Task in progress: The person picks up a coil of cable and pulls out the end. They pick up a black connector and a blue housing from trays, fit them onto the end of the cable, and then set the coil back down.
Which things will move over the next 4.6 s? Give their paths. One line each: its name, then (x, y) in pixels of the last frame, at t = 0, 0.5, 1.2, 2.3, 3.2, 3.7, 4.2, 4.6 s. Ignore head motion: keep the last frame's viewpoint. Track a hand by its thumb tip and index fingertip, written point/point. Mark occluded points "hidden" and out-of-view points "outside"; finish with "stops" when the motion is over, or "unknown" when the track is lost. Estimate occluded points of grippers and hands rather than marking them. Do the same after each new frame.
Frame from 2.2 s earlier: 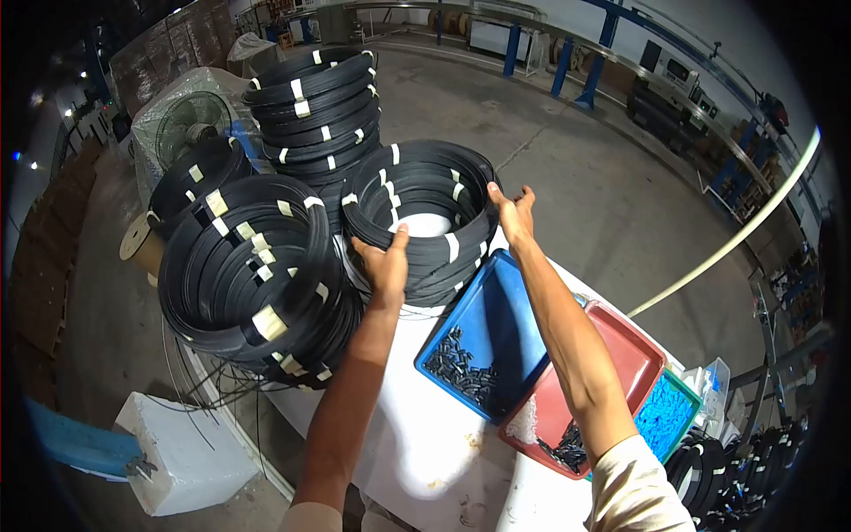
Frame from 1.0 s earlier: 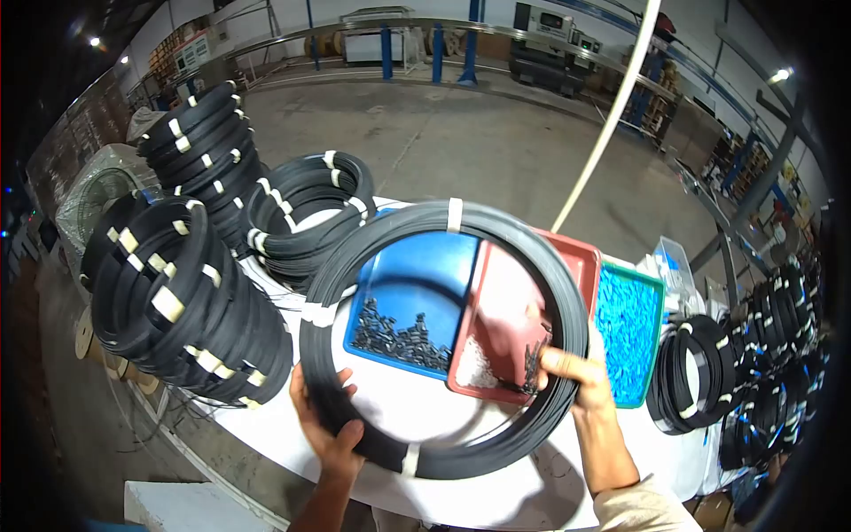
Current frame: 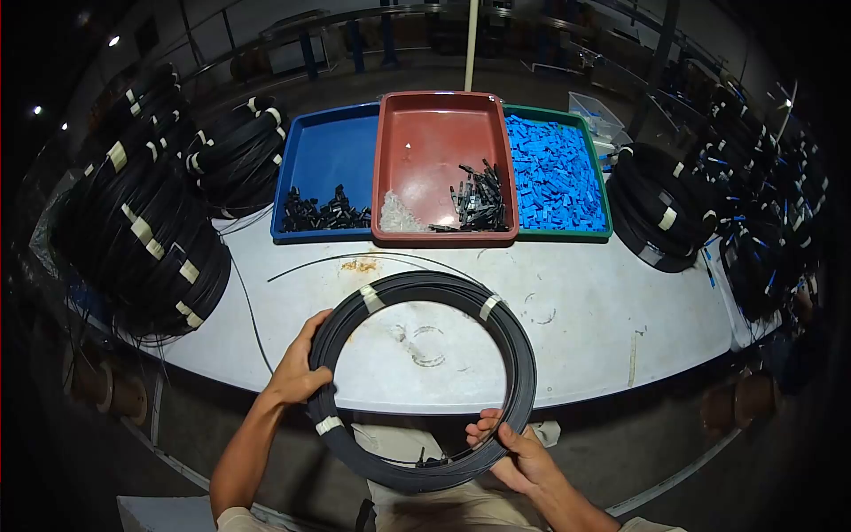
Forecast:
coil of black cable with tape bands: (422, 380) (425, 370) (422, 367) (426, 347) (427, 361) (437, 370) (440, 361) (437, 359)
left hand: (326, 372)/(331, 311) (350, 338)/(364, 278) (274, 300)/(265, 295) (336, 301)/(346, 288) (372, 310)/(403, 273) (419, 288)/(457, 267) (453, 281)/(485, 262) (448, 289)/(476, 268)
right hand: (501, 428)/(486, 414) (494, 454)/(469, 437) (455, 258)/(459, 256) (528, 148)/(522, 142) (388, 163)/(387, 163) (423, 209)/(424, 211) (450, 204)/(448, 204) (394, 171)/(395, 173)

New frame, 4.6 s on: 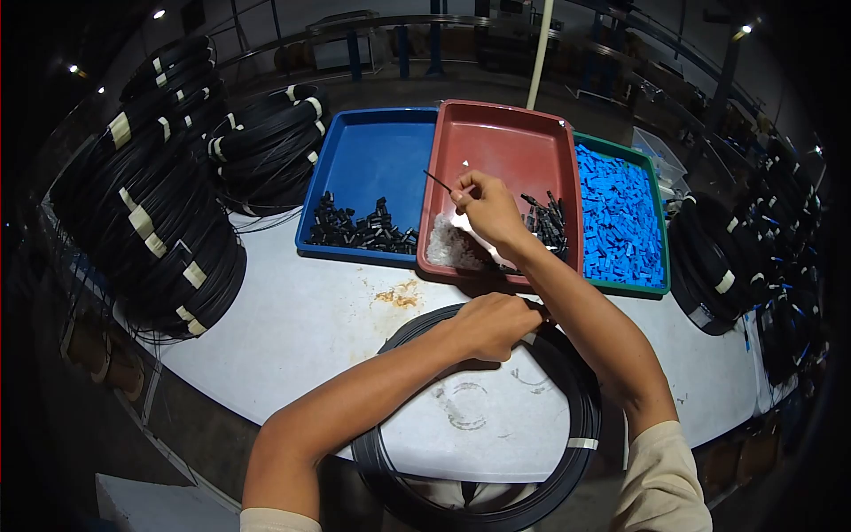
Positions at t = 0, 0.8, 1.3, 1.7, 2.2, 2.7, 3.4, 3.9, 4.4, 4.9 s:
coil of black cable with tape bands: (476, 420) (469, 404) (462, 390) (460, 394) (456, 396) (455, 395) (457, 396) (472, 408) (486, 417) (506, 417)
small black connector cap: hidden hidden hidden hidden hidden hidden (339, 205) (353, 175) (507, 253) (528, 253)
left hand: (499, 341)/(532, 320) (339, 241)/(346, 230) (351, 206)/(360, 202) (310, 186)/(317, 176) (325, 207)/(331, 204) (319, 202)/(329, 196) (325, 212)/(340, 202) (348, 176)/(349, 174) (502, 264)/(500, 249) (524, 264)/(521, 249)
right hand: (454, 193)/(455, 196) (478, 292)/(476, 287) (476, 296)/(474, 293) (474, 294)/(474, 292) (474, 293)/(475, 292) (472, 293)/(476, 294) (475, 293)/(475, 292) (479, 289)/(477, 286) (550, 274)/(548, 276) (549, 270)/(548, 273)

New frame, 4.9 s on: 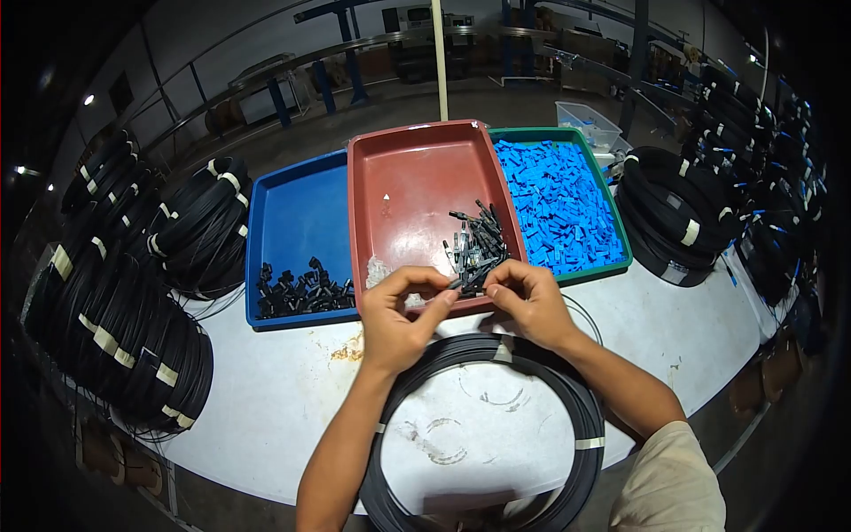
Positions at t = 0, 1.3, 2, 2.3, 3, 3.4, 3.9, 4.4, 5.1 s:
coil of black cable with tape bands: (481, 446) (463, 438) (458, 435) (459, 436) (465, 439) (484, 446) (496, 437) stops
small black connector cap: (453, 285) (280, 279) hidden hidden hidden hidden hidden hidden hidden
small black connector cap: hidden hidden (275, 273) (270, 268) (273, 256) (431, 271) (458, 313) (462, 319) (482, 333)
left hand: (452, 297)/(445, 282) (277, 289)/(278, 281) (267, 275)/(265, 266) (270, 282)/(270, 267) (277, 265)/(271, 254) (429, 285)/(424, 269) (454, 321)/(453, 308) (455, 328)/(457, 317) (470, 340)/(473, 327)
right hand: (487, 290)/(486, 293) (490, 308)/(493, 308) (487, 313)/(494, 314) (488, 313)/(494, 313) (490, 313)/(492, 313) (502, 296)/(502, 295) (501, 310)/(500, 306) (502, 313)/(501, 310) (498, 325)/(494, 321)

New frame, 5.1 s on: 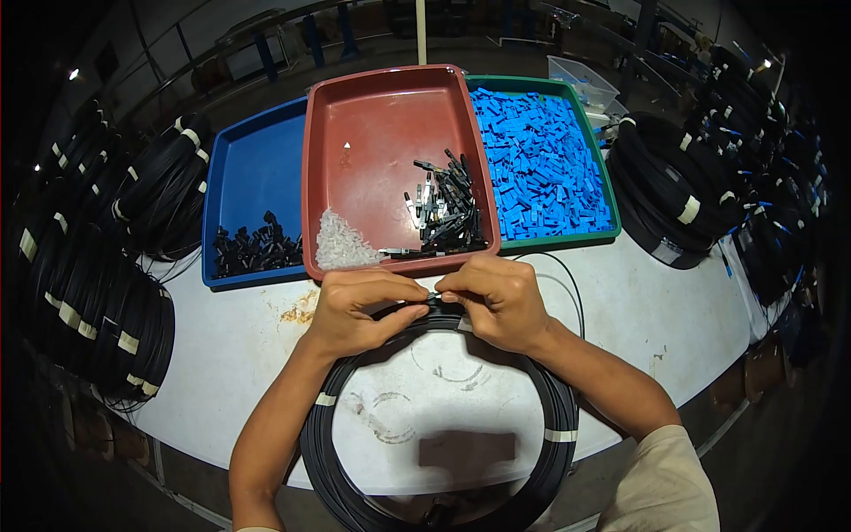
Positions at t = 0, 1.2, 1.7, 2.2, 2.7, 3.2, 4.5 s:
long black connector body: hidden hidden hidden hidden hidden (416, 243) (388, 292)
left hand: (419, 308)/(422, 294) (418, 311)/(417, 306) (363, 251)/(372, 233) (382, 252)/(392, 238) (405, 215)/(416, 205) (400, 249)/(410, 239) (389, 296)/(397, 274)
right hand: (452, 292)/(447, 288) (440, 314)/(433, 302) stops

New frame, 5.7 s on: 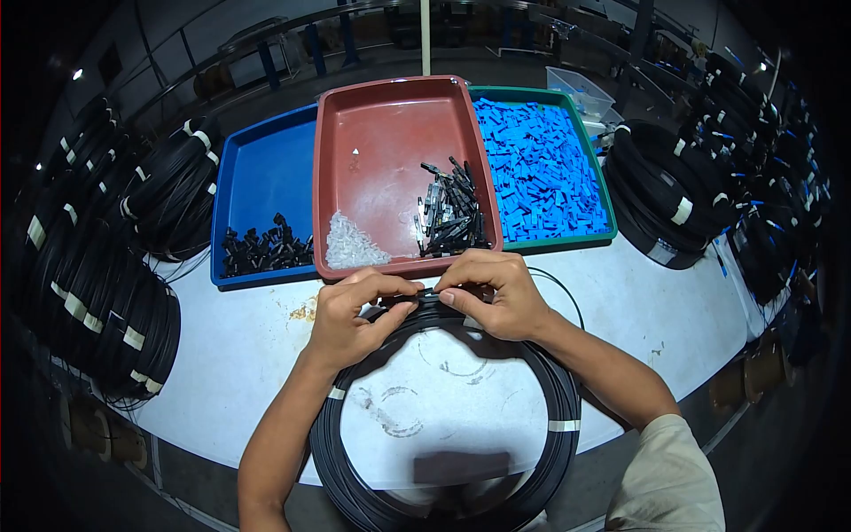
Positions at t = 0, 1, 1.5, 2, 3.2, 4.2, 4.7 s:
long black connector body: (403, 298) (414, 311) (402, 310) (399, 304) (418, 311) (431, 315) (425, 316)
left hand: (406, 304)/(409, 288) (422, 322)/(422, 301) (416, 317)/(414, 301) (403, 308)/(399, 296) (416, 309)/(418, 312) (420, 328)/(423, 316) (418, 319)/(416, 311)
right hand: (445, 297)/(440, 289) (448, 306)/(438, 299) (445, 309)/(434, 302) (444, 303)/(441, 285) (444, 314)/(438, 300) (449, 314)/(443, 301) (438, 313)/(442, 298)

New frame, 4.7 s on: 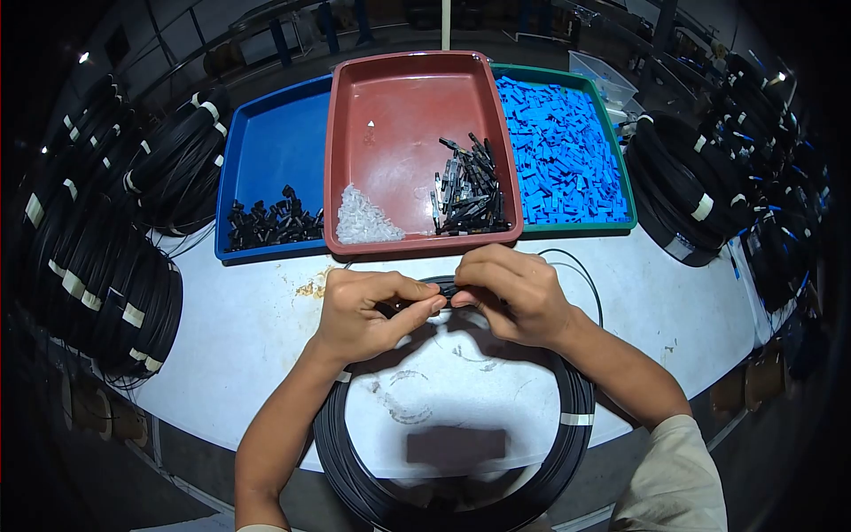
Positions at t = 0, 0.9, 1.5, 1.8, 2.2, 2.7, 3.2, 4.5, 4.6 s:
long black connector body: (443, 297) (444, 293) (445, 294) (450, 300) (450, 301) (449, 298) (448, 299) (420, 287) (420, 289)
left hand: (434, 300)/(433, 291) (435, 305)/(432, 296) (434, 303)/(432, 296) (438, 315)/(443, 305) (440, 315)/(441, 307) (436, 312)/(439, 302) (437, 311)/(439, 298) (417, 294)/(408, 242) (417, 295)/(407, 242)
right hand: (457, 294)/(462, 278) (469, 297)/(463, 281) (466, 297)/(465, 283) (460, 309)/(461, 292) (467, 306)/(459, 290) (465, 299)/(463, 284) (467, 299)/(458, 285) (479, 304)/(433, 282) (479, 304)/(433, 282)

